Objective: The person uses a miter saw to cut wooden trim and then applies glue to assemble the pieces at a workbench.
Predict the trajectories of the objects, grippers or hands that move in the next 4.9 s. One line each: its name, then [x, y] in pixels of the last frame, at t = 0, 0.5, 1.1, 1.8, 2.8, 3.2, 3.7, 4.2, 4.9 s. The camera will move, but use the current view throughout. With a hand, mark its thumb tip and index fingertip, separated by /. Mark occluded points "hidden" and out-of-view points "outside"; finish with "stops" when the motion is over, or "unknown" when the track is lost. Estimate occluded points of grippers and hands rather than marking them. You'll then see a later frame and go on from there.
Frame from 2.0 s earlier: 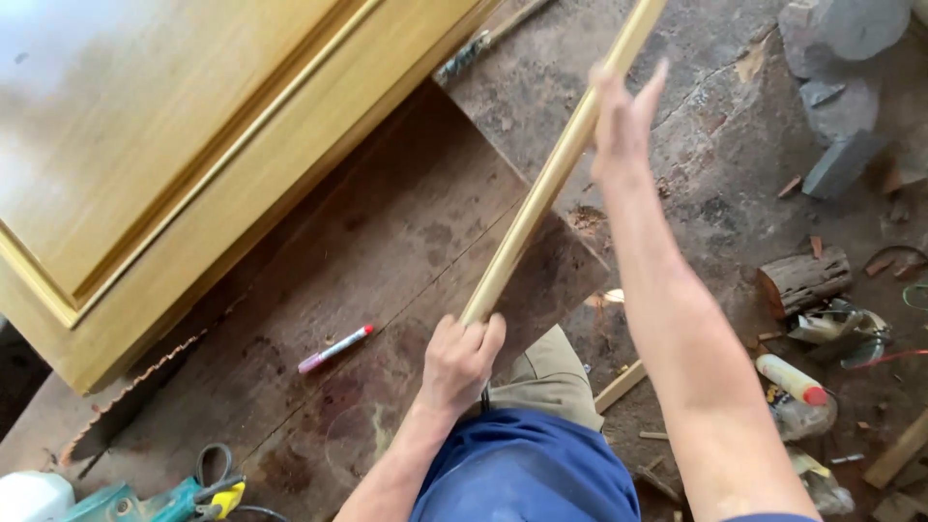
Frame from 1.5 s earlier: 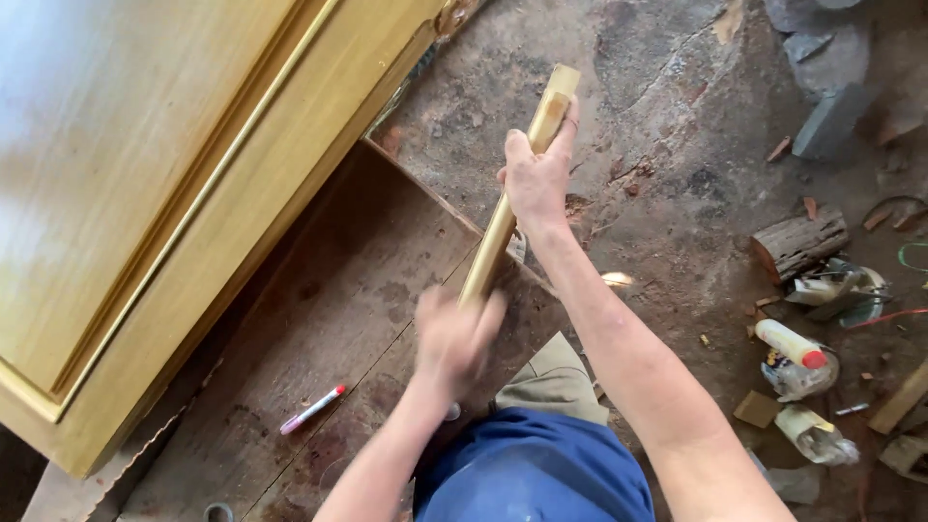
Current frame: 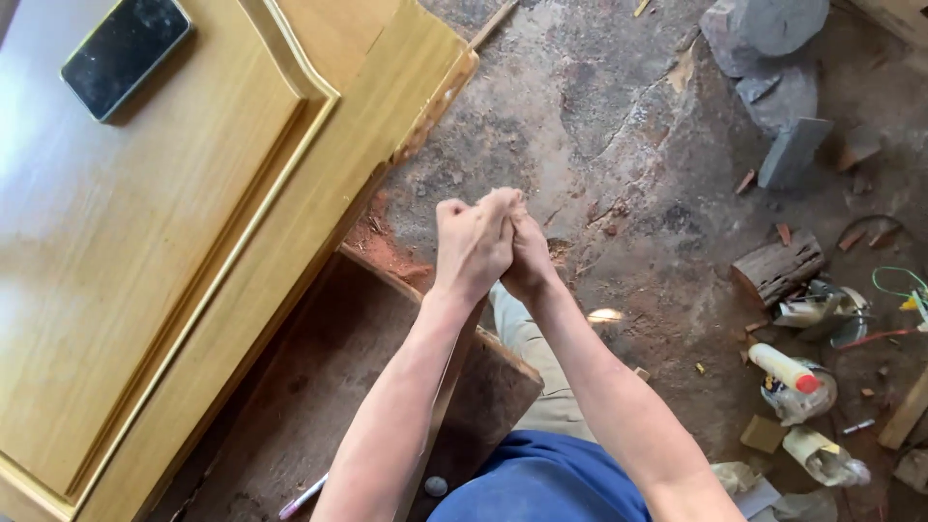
long wooden trim strip: [452, 362] [437, 372] [443, 345] [445, 385] [451, 373] [443, 391] [447, 436] [452, 421] [463, 391]
left hand: [507, 223]/[515, 209] [470, 280]/[466, 290] [417, 396]/[417, 410] [477, 331]/[480, 324] [487, 222]/[488, 229] [481, 275]/[482, 276] [423, 495]/[428, 486] [442, 459]/[443, 479] [465, 418]/[466, 414]
right hand: [513, 191]/[479, 206] [510, 193]/[480, 207] [495, 196]/[479, 211] [516, 207]/[482, 221] [520, 214]/[499, 211] [527, 199]/[487, 201] [490, 283]/[492, 249] [488, 230]/[503, 221] [490, 239]/[523, 203]

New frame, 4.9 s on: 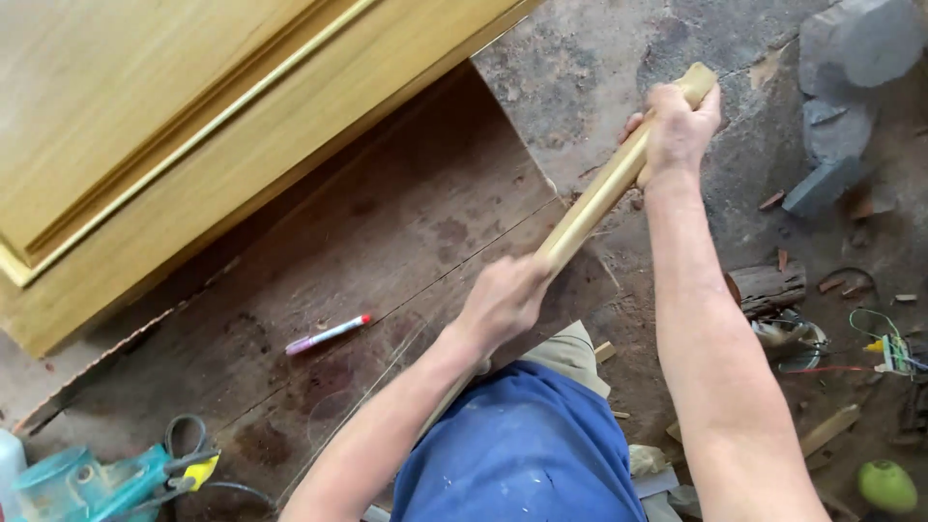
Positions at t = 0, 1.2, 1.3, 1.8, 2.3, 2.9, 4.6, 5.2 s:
long wooden trim strip: [548, 261] [513, 278] [520, 268] [510, 274] [516, 265] [514, 267] [514, 303] [507, 257]
left hand: [537, 291]/[539, 287] [528, 311]/[524, 315] [571, 250]/[562, 254] [568, 242]/[565, 244] [576, 228]/[573, 235] [525, 278]/[524, 280] unknown
right hand: [657, 95]/[698, 72] [730, 71]/[671, 73] [726, 75]/[673, 70] [722, 83]/[673, 70] [729, 77]/[669, 81] [740, 78]/[677, 90] [788, 92]/[699, 106] outside

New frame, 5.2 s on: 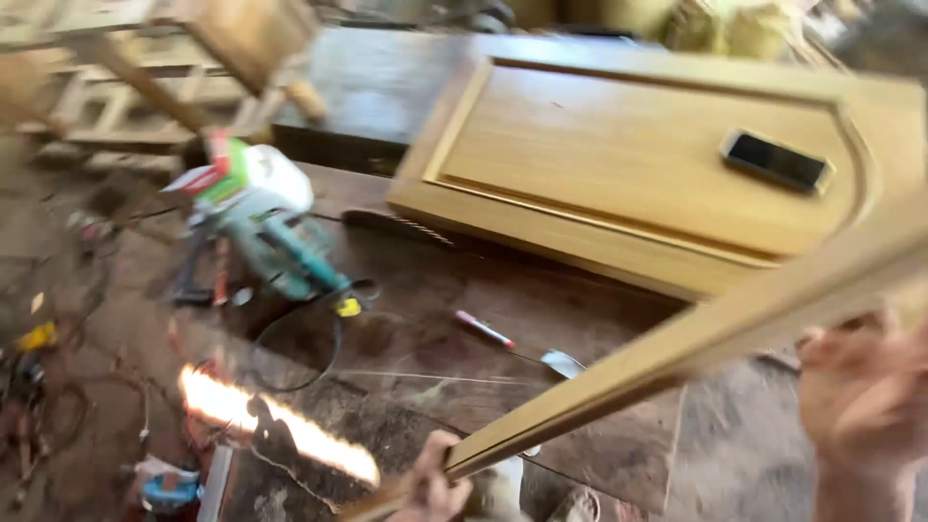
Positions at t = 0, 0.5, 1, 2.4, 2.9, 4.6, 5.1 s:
long wooden trim strip: [624, 380] [411, 398] [525, 472] [342, 323] stops
teal corded electric planer: [276, 254] [276, 254] [276, 254] [276, 254] [249, 269] [205, 481] hidden
left hand: [467, 472]/[463, 454] [481, 484]/[461, 443] [415, 456]/[424, 447] [258, 312]/[238, 304] [146, 365]/[149, 358] [157, 492]/[172, 491] [146, 337]/[144, 330]
right hand: [893, 362]/[908, 270] [551, 498]/[545, 440] [714, 514]/[709, 486] [359, 351]/[366, 313] [206, 288]/[214, 285] unknown

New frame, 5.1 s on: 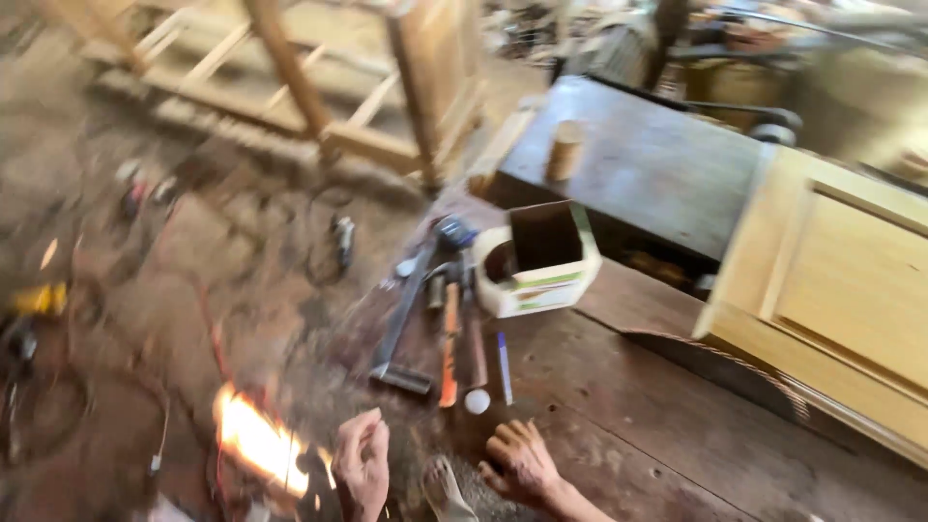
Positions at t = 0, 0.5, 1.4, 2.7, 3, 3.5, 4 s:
open green and red cardboard box: [548, 249] [527, 237] [623, 351] [607, 342] stops
small white glue bottle: hidden hidden [478, 257] [424, 175] [390, 201] [382, 245] [402, 248]
left hand: [378, 428]/[377, 416] [496, 261]/[483, 245] [566, 332]/[557, 325] [409, 188]/[428, 164] [376, 214]/[388, 189] [370, 259]/[386, 234] [386, 259]/[404, 235]
right hand: [480, 464]/[499, 459] [493, 427]/[492, 425] [535, 486]/[528, 503] [486, 304]/[486, 318] [496, 307]/[491, 316] [520, 290]/[527, 287] [517, 288]/[506, 296]

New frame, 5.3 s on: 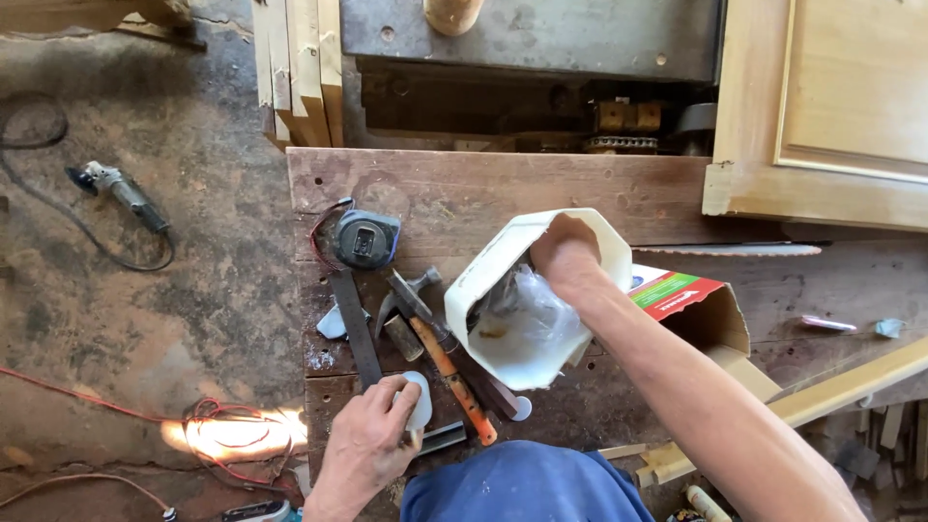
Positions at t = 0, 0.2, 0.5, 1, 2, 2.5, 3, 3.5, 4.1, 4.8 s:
left hand: [409, 430]/[413, 390] [409, 431]/[417, 390] [412, 433]/[417, 396] [416, 431]/[418, 390] [419, 414]/[411, 382] [403, 474]/[370, 461] [639, 468]/[650, 444] [665, 444]/[658, 421] [660, 442]/[654, 414] [670, 448]/[653, 407]
right hand: [550, 240]/[552, 247] [543, 238]/[543, 255] [542, 239]/[544, 251] [569, 287]/[570, 285] [558, 266]/[551, 275] [730, 467]/[730, 461] [704, 484]/[702, 483] [685, 441]/[685, 441] [675, 440]/[680, 443] [673, 432]/[684, 404]

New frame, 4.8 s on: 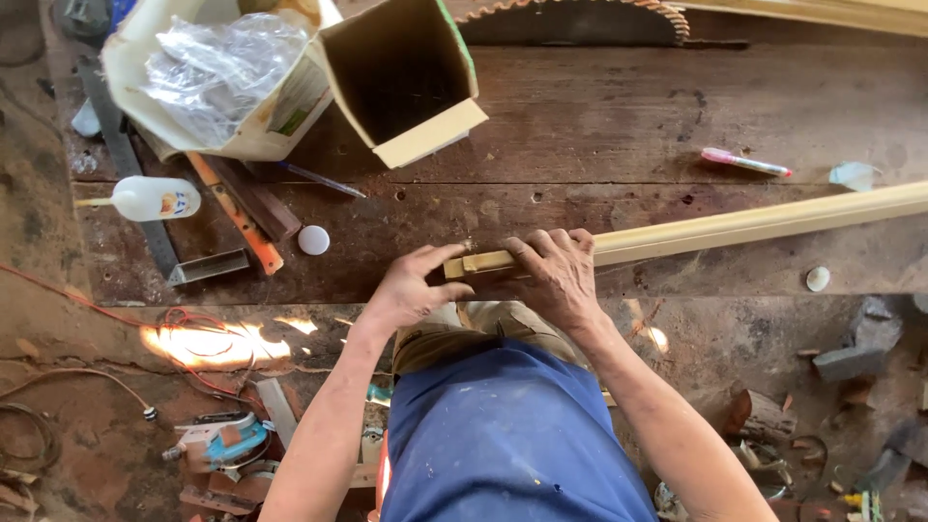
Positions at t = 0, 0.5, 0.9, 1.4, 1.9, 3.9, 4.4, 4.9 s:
long wooden trim strip: [725, 229] [723, 229] [717, 228] [717, 226] [719, 227] [717, 228] [918, 205] [845, 202]
small white glue bottle: [154, 199] [154, 199] [154, 199] [154, 199] [154, 199] [154, 199] [254, 239] [348, 276]
left hand: [471, 289]/[466, 247] [479, 266]/[467, 253] [478, 248]/[471, 245] [479, 255]/[465, 244] [482, 263]/[467, 247] [198, 265]/[178, 284] unknown
right hand: [503, 286]/[504, 244] [504, 285]/[507, 247] [502, 284]/[507, 246] [503, 284]/[508, 246] [503, 284]/[508, 245] [520, 276]/[515, 254] [505, 253]/[499, 250] [520, 238]/[526, 241]

